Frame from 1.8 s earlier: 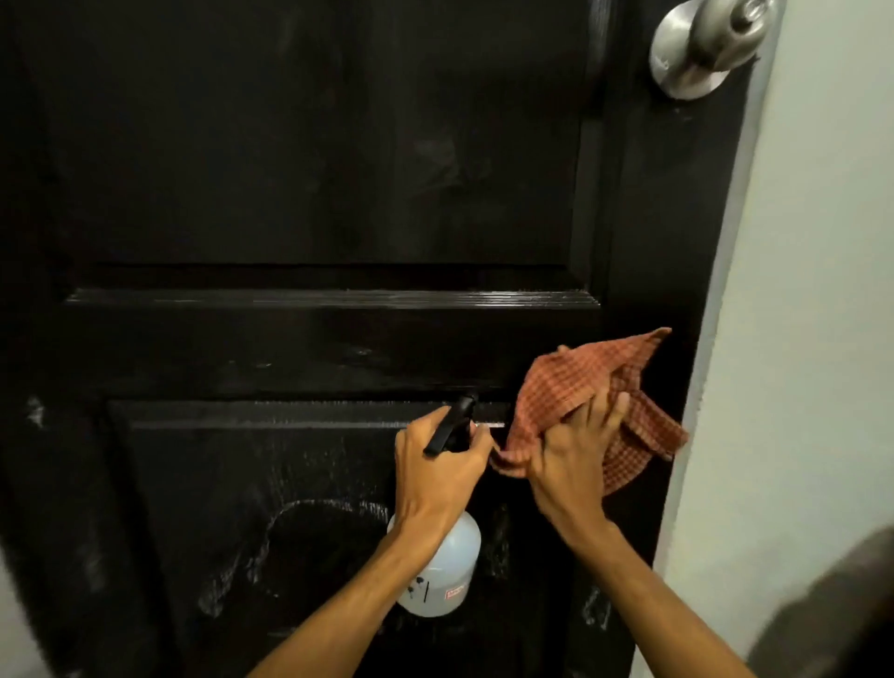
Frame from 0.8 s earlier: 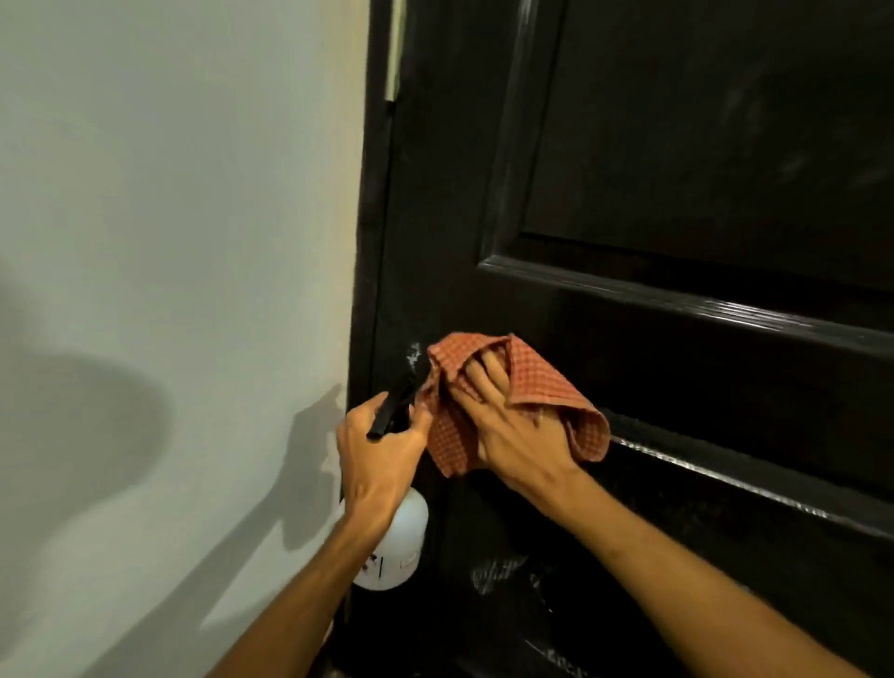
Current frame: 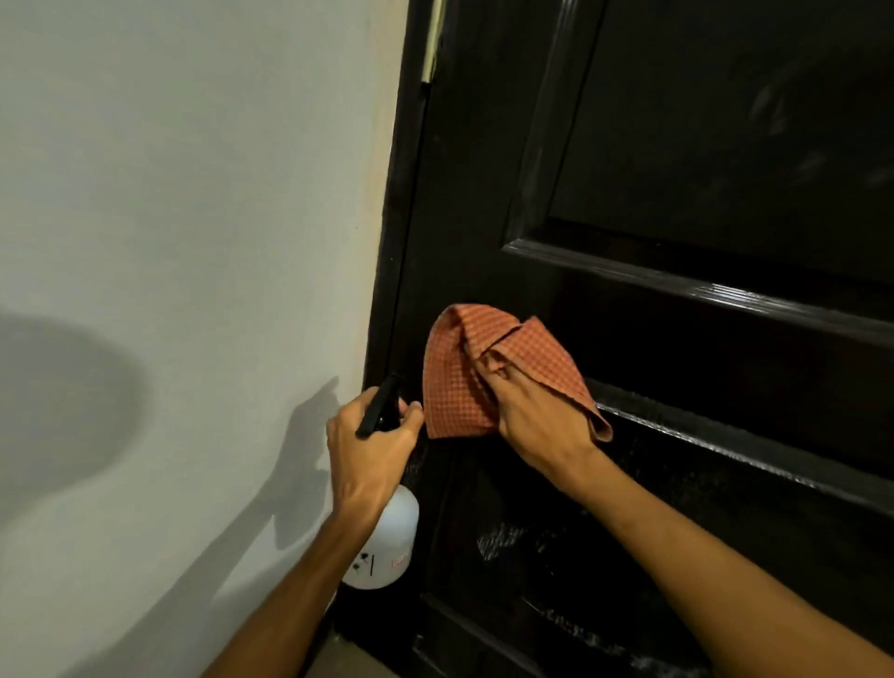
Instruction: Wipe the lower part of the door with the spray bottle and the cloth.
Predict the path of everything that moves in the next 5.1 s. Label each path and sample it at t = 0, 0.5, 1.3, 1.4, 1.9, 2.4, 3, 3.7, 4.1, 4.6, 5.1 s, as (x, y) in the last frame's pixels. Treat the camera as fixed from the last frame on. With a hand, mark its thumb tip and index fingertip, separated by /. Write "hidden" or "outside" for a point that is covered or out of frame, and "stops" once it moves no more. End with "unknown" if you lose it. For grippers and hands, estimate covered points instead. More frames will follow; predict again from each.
white spray bottle with black trigger: (388, 528) (505, 564) (739, 664) outside outside (780, 670) (497, 562) (377, 614) (347, 634) outside outside
orange checkered cloth: (496, 366) (645, 455) outside outside outside outside (623, 411) (422, 444) (387, 486) (374, 552) (442, 580)
left hand: (414, 405)/(409, 417) (545, 436)/(542, 450) (794, 518)/(786, 542) (853, 555)/(845, 575) outside (838, 528)/(828, 554) (534, 431)/(527, 442) (397, 504)/(395, 507) (368, 527)/(363, 528) (361, 575)/(356, 569) (401, 582)/(397, 574)
right hand: (500, 405)/(483, 358) (663, 477)/(639, 415) outside outside outside outside (602, 430)/(601, 396) (434, 480)/(410, 441) (397, 515)/(375, 475) (397, 582)/(367, 549) (474, 580)/(449, 535)

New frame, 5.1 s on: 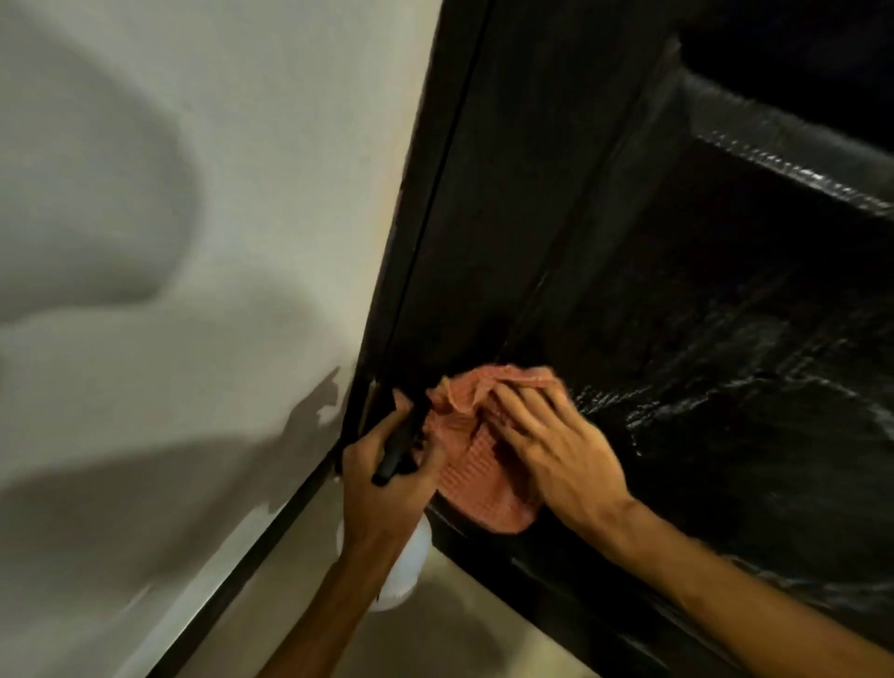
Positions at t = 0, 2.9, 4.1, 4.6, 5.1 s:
white spray bottle with black trigger: (402, 559) outside outside (790, 593) (705, 570)
orange checkered cloth: (485, 440) outside outside outside outside
left hand: (439, 437)/(439, 427) outside (817, 530)/(843, 562) (832, 442)/(841, 464) (803, 456)/(779, 471)
right hand: (526, 446)/(499, 391) outside (891, 587)/outside unknown

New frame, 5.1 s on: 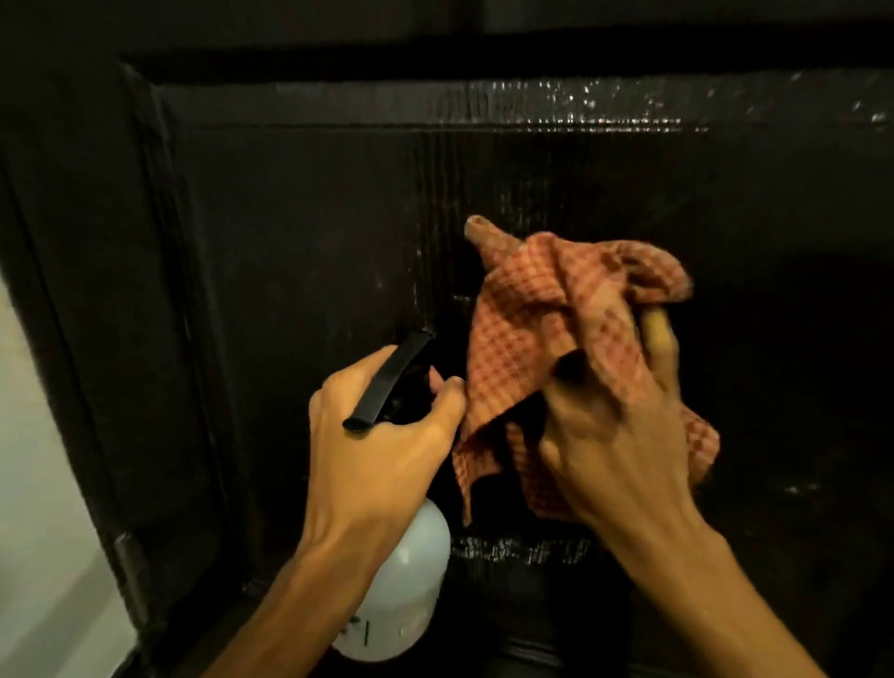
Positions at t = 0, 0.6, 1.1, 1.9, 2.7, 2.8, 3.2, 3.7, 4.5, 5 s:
white spray bottle with black trigger: (402, 570) (332, 596) (324, 579) (382, 659) outside outside outside outside outside outside
orange checkered cloth: (566, 335) (557, 301) (456, 358) (548, 532) (617, 533) (587, 612) (541, 611) (646, 592) outside outside
left hand: (457, 378)/(448, 407) (394, 382)/(378, 423) (374, 364)/(359, 400) (444, 431)/(434, 460) (485, 521)/(472, 558) (488, 522)/(474, 552) (445, 511)/(437, 544) (549, 554)/(543, 576) (702, 585)/(681, 609) (824, 632)/(799, 643)
right hand: (550, 390)/(547, 367) (531, 373)/(521, 329) (459, 426)/(441, 383) (631, 515)/(537, 413) (671, 540)/(614, 467) (645, 611)/(571, 544) (576, 612)/(525, 556) (712, 621)/(649, 529) outside outside

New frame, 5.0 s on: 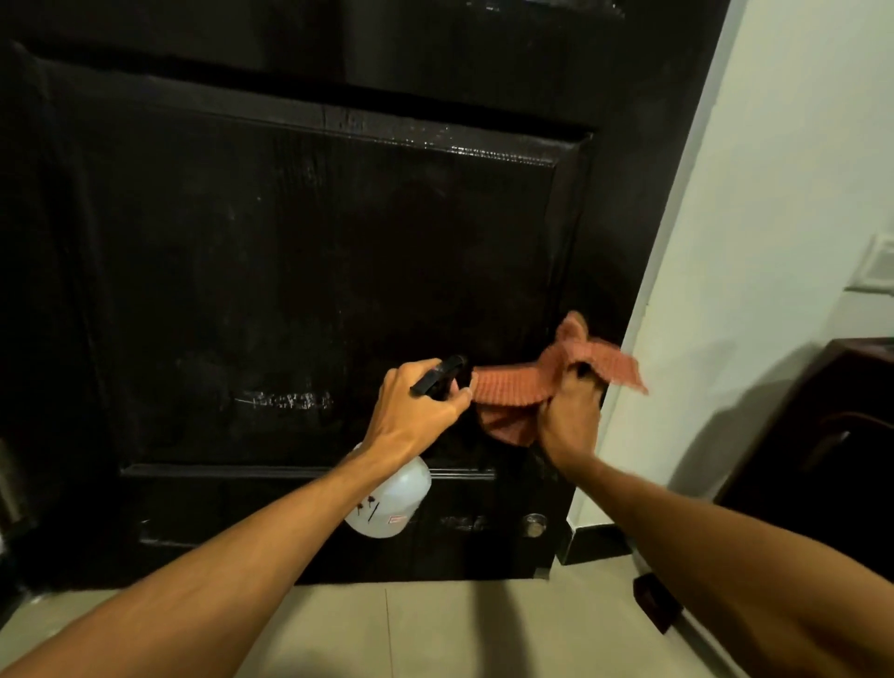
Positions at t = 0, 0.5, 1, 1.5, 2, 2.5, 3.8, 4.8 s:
white spray bottle with black trigger: (394, 489) (398, 496) (304, 511) (173, 551) (69, 599) outside outside outside
orange checkered cloth: (552, 377) (535, 418) (438, 440) (330, 439) (244, 454) (131, 433) (116, 578) (187, 507)
left hand: (464, 387)/(454, 394) (463, 389)/(453, 399) (366, 397)/(358, 410) (251, 419)/(242, 437) (149, 455)/(135, 468) (66, 473)/(56, 479) outside (77, 534)/(64, 524)
right hand: (551, 382)/(564, 358) (546, 418)/(566, 380) (465, 447)/(440, 402) (343, 435)/(302, 414) (265, 452)/(238, 423) (151, 426)/(123, 402) (149, 579)/(131, 574) (206, 490)/(176, 474)

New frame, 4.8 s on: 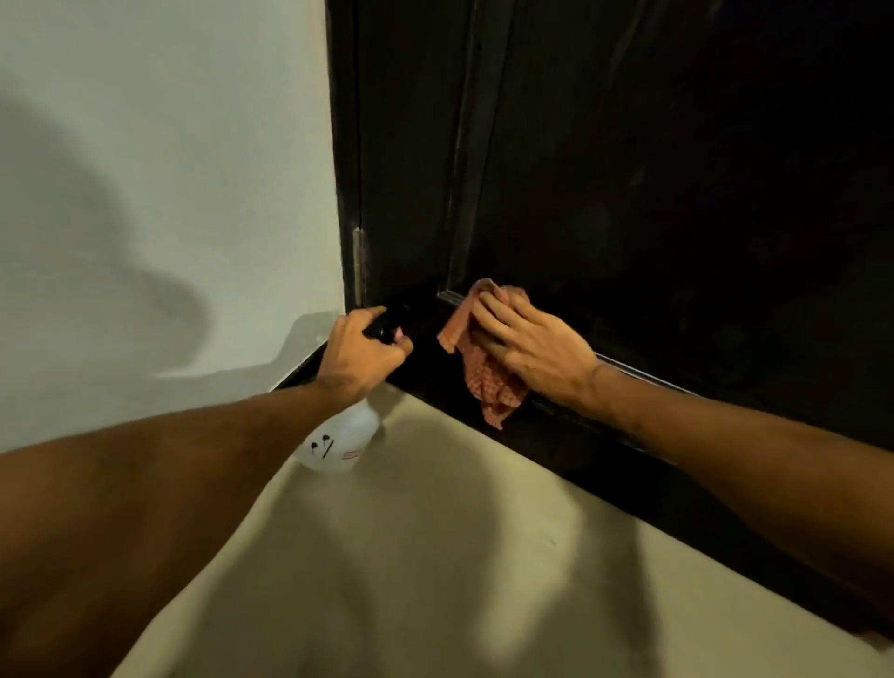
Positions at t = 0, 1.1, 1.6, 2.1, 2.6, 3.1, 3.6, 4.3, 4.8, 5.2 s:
white spray bottle with black trigger: (342, 431) (370, 413) (358, 405) (359, 411) (424, 412) (473, 430) (497, 448) (513, 479) (496, 496) (474, 494)
orange checkered cloth: (483, 352) (450, 335) (440, 225) (453, 327) (543, 375) (643, 385) (688, 432) (624, 458) (648, 515) (578, 439)
left hand: (403, 338)/(393, 324) (431, 313)/(417, 302) (414, 301)/(404, 308) (422, 309)/(408, 303) (495, 316)/(489, 322) (555, 332)/(547, 337) (586, 361)/(579, 364) (597, 397)/(591, 401) (584, 420)/(574, 408) (547, 413)/(541, 417)
right hand: (506, 343)/(479, 316) (458, 325)/(436, 283) (463, 236)/(450, 180) (486, 329)/(459, 294) (589, 377)/(553, 332) (696, 362)/(658, 327) (727, 428)/(686, 375) (658, 457)/(622, 415) (679, 535)/(652, 492) (613, 455)/(581, 428)

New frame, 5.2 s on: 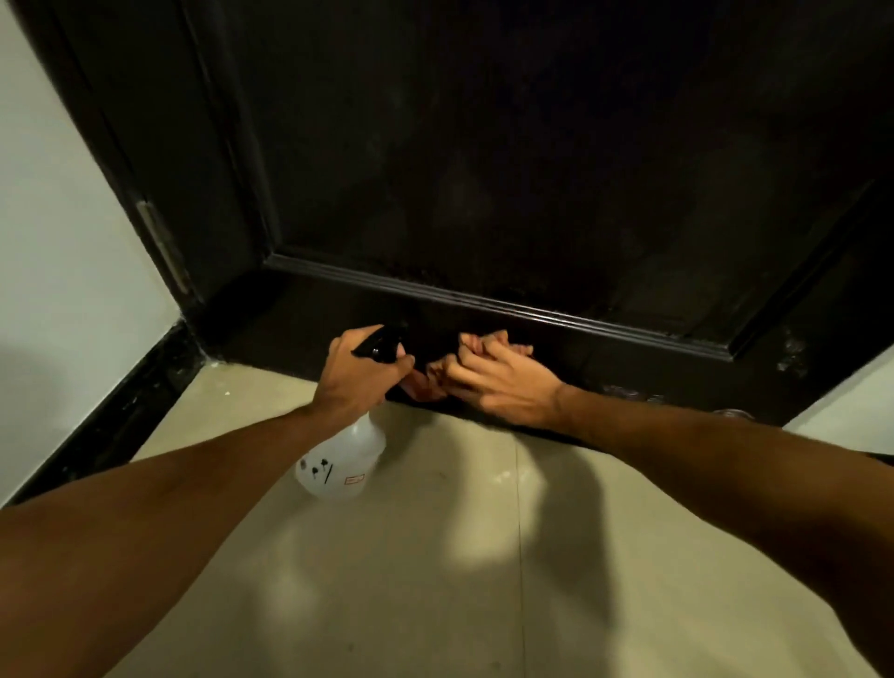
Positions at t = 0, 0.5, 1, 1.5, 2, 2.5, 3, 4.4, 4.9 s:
white spray bottle with black trigger: (344, 453) (325, 452) (356, 446) (437, 471) (430, 472) (477, 468) (539, 475) (447, 429) (388, 427)
orange checkered cloth: (444, 373) (434, 382) (504, 406) (623, 412) (588, 428) (635, 425) (715, 367) (700, 320) (598, 287)
left hand: (405, 355)/(399, 361) (389, 354)/(383, 358) (419, 345)/(413, 352) (517, 379)/(510, 381) (515, 385)/(506, 389) (562, 387)/(554, 392) (626, 391)/(616, 398) (523, 321)/(509, 332) (445, 312)/(434, 322)
right hand: (476, 380)/(448, 362) (470, 399)/(449, 377) (529, 411)/(509, 389) (634, 423)/(651, 419) (613, 425)/(596, 409) (677, 433)/(656, 417) (724, 385)/(775, 360) (735, 327)/(765, 280) (597, 324)/(617, 266)

